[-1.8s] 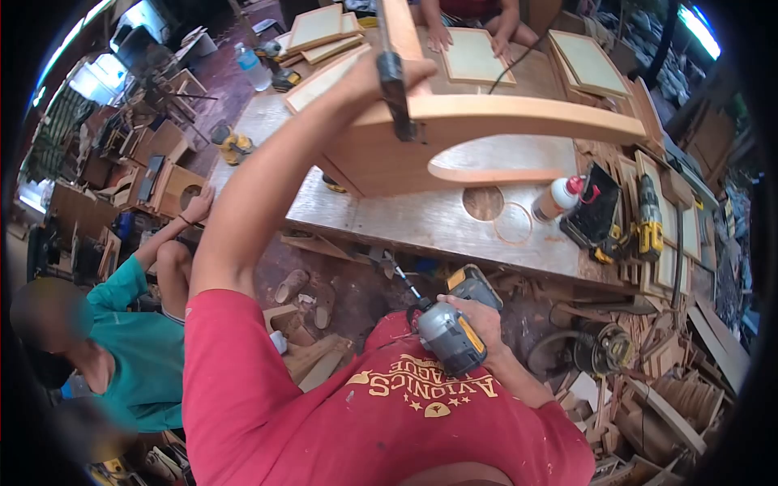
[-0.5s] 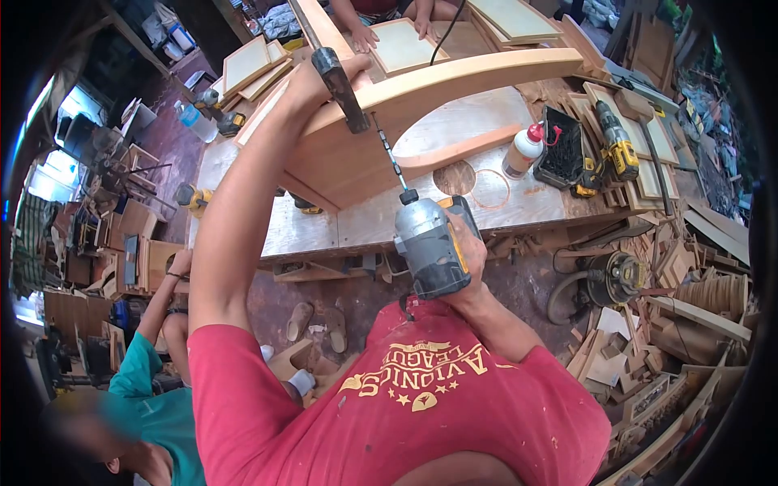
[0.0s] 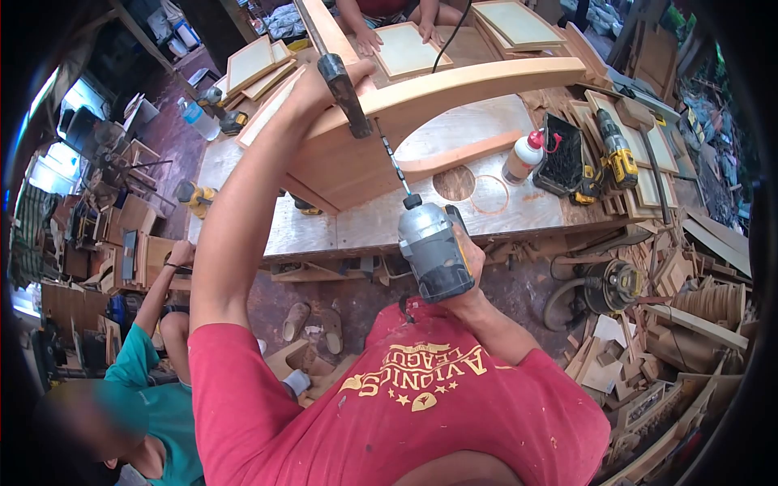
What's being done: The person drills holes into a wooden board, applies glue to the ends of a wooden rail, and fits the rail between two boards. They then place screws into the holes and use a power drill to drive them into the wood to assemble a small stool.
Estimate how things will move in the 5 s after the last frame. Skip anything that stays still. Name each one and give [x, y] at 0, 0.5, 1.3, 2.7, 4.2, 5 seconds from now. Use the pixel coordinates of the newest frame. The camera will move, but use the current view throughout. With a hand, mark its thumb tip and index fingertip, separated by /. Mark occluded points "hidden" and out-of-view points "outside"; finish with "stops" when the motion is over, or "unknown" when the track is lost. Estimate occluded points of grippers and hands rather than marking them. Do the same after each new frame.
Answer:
gray and black impact driver: [433, 250] [437, 250] [431, 252] [429, 243] [421, 228] [500, 284]
arched wooden side panel with attached rail: [359, 153] [358, 155] [355, 154] [351, 157] [344, 165] [359, 161]
left hand: [385, 64]/[358, 85] [383, 64]/[360, 87] [382, 64]/[361, 89] [375, 70]/[354, 89] [372, 77]/[332, 74] [371, 77]/[358, 83]
right hand: [411, 258]/[432, 217] [416, 260]/[436, 222] [414, 257]/[435, 222] [408, 249]/[427, 211] [415, 225]/[429, 186] [480, 277]/[493, 255]

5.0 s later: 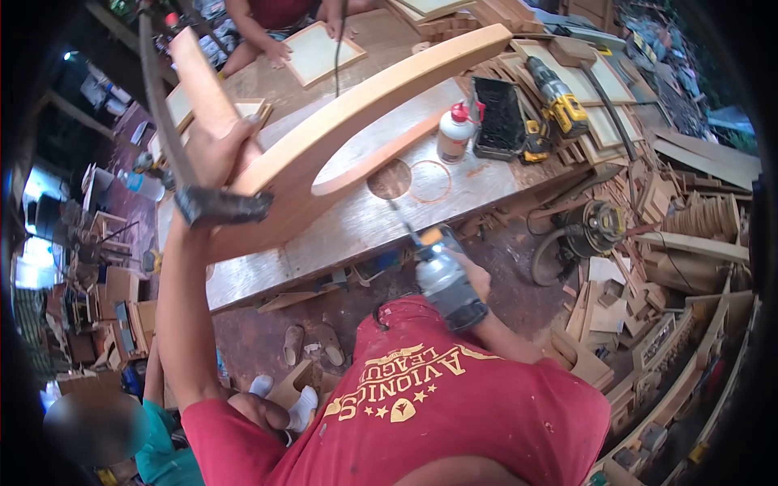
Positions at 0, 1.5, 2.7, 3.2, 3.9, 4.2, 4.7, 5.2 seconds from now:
gray and black impact driver: [447, 286] [551, 178] [509, 244] [373, 356] [187, 267] [189, 270] [194, 274] [194, 274]
arched wooden side panel with attached rail: [280, 194] [316, 221] [315, 201] stops
metal bar clamp with red handle: [176, 152] [237, 204] [182, 297] [279, 258] [279, 258] [279, 258] [279, 258] [216, 272]
left hand: [246, 120]/[240, 129] [342, 245]/[271, 233] [354, 246]/[324, 229] [254, 333]/[255, 325] [284, 383]/[283, 378] [278, 373]/[276, 367] [267, 339]/[249, 318] [327, 283]/[270, 255]
right hand: [423, 284]/[433, 257] [526, 183]/[537, 170] [498, 269]/[496, 247] [378, 370]/[363, 350] [184, 284]/[188, 276] [203, 294]/[199, 271] [306, 448]/[274, 416] unknown

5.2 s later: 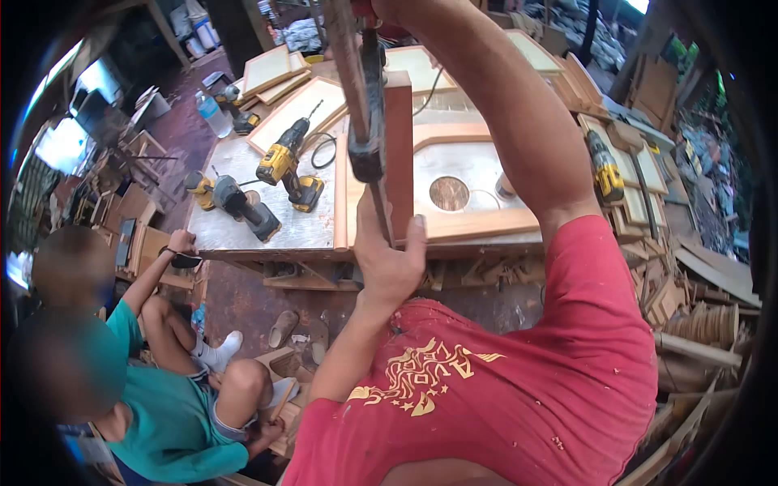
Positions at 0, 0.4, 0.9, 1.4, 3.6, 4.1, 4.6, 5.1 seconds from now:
metal bar clamp with red handle: [365, 146] [358, 157] [350, 156] [347, 162] hidden hidden [335, 179] [265, 237]
left hand: [417, 218]/[382, 176] [398, 218]/[406, 189] [391, 194]/[381, 187] [390, 209]/[373, 198] unknown

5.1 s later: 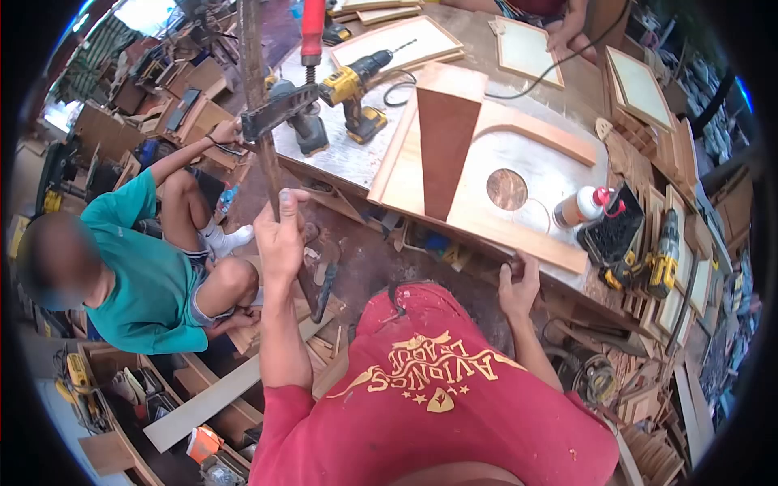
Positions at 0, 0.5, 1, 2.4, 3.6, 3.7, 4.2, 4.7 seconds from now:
metal bar clamp with red handle: [271, 170] [218, 152] [239, 118] [260, 120] stops
left hand: [285, 190]/[306, 196] [208, 132]/[233, 130] [233, 85]/[236, 91] [259, 112]/[259, 116] [319, 250]/[310, 239] [328, 246]/[319, 234] [324, 232]/[320, 219] [312, 231]/[310, 220]
right hand: [507, 265]/[519, 248] [494, 267]/[508, 247] [471, 276]/[489, 267] [444, 245]/[458, 222] [483, 283]/[498, 274] [495, 285]/[517, 282] [491, 278]/[526, 277] [411, 244]/[454, 233]

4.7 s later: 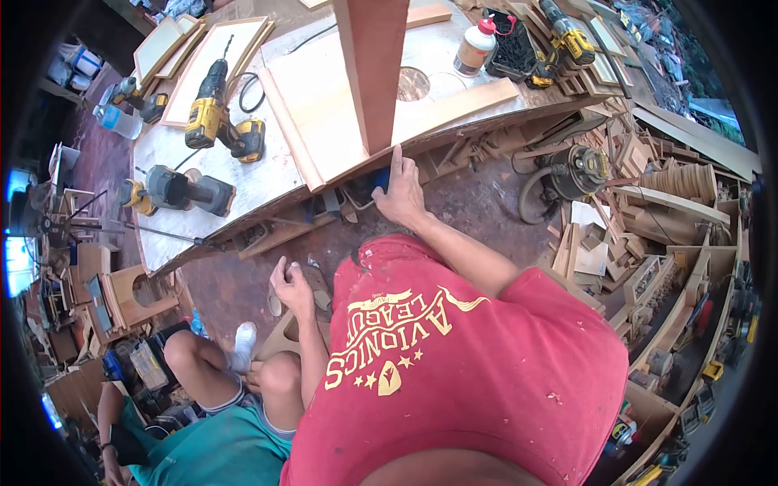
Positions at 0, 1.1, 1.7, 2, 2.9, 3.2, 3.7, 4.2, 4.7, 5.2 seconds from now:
arched wooden side panel with attached rail: [346, 103] [346, 103] [346, 103] [346, 103] [346, 103] [346, 103] [342, 97] [333, 91] [295, 31] outside
left hand: [293, 265]/[282, 259] [295, 251]/[287, 245] [307, 253]/[299, 248] [317, 259]/[309, 253] [337, 220]/[326, 218] [311, 199]/[304, 201] [319, 176]/[321, 182] [325, 165]/[316, 173] [235, 62]/[212, 87] unknown
right hand: [380, 189]/[404, 147] [357, 201]/[377, 157] [452, 157]/[480, 140] [448, 169]/[459, 147] [452, 175]/[447, 170] [462, 156]/[469, 156] [416, 142]/[400, 102] [419, 125]/[405, 87] [374, 89]/[379, 49] [290, 55]/[294, 18]

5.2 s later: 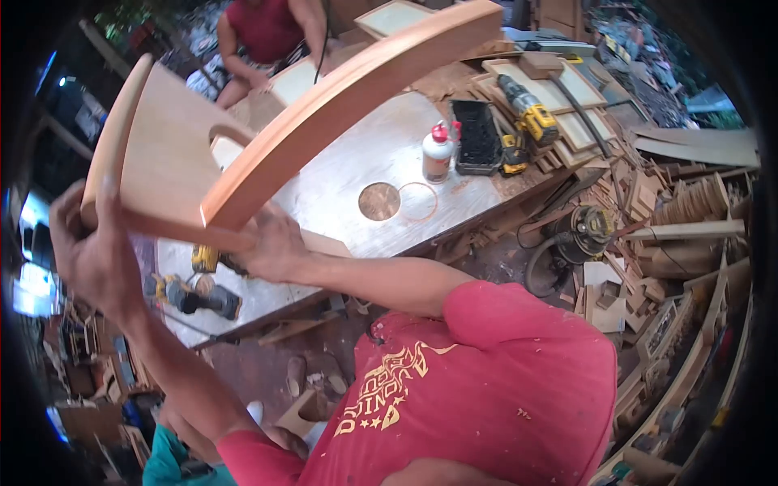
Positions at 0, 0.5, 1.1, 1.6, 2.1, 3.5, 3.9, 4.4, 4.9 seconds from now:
arched wooden side panel with attached rail: [194, 164] [228, 191] [220, 176] [229, 170] [230, 95] [217, 181] [248, 224] [216, 189] [181, 176]
arched wooden side panel: hidden hidden [407, 460] [452, 430] [446, 425] [408, 395] [390, 418] outside [545, 306]
left hand: [106, 176]/[87, 181] [130, 158]/[106, 157] [355, 384]/[345, 386] [475, 420]/[477, 432] [466, 422]/[467, 430] [422, 406]/[407, 402] [396, 409]/[370, 404] [391, 374]/[356, 322] [400, 294]/[392, 245]
right hand: [237, 240]/[235, 205] [251, 237]/[246, 213] [213, 255]/[212, 215] [216, 256]/[213, 208] [239, 166]/[232, 138] [371, 170]/[310, 146] [349, 154]/[281, 124] [287, 149]/[233, 137] [302, 152]/[252, 154]

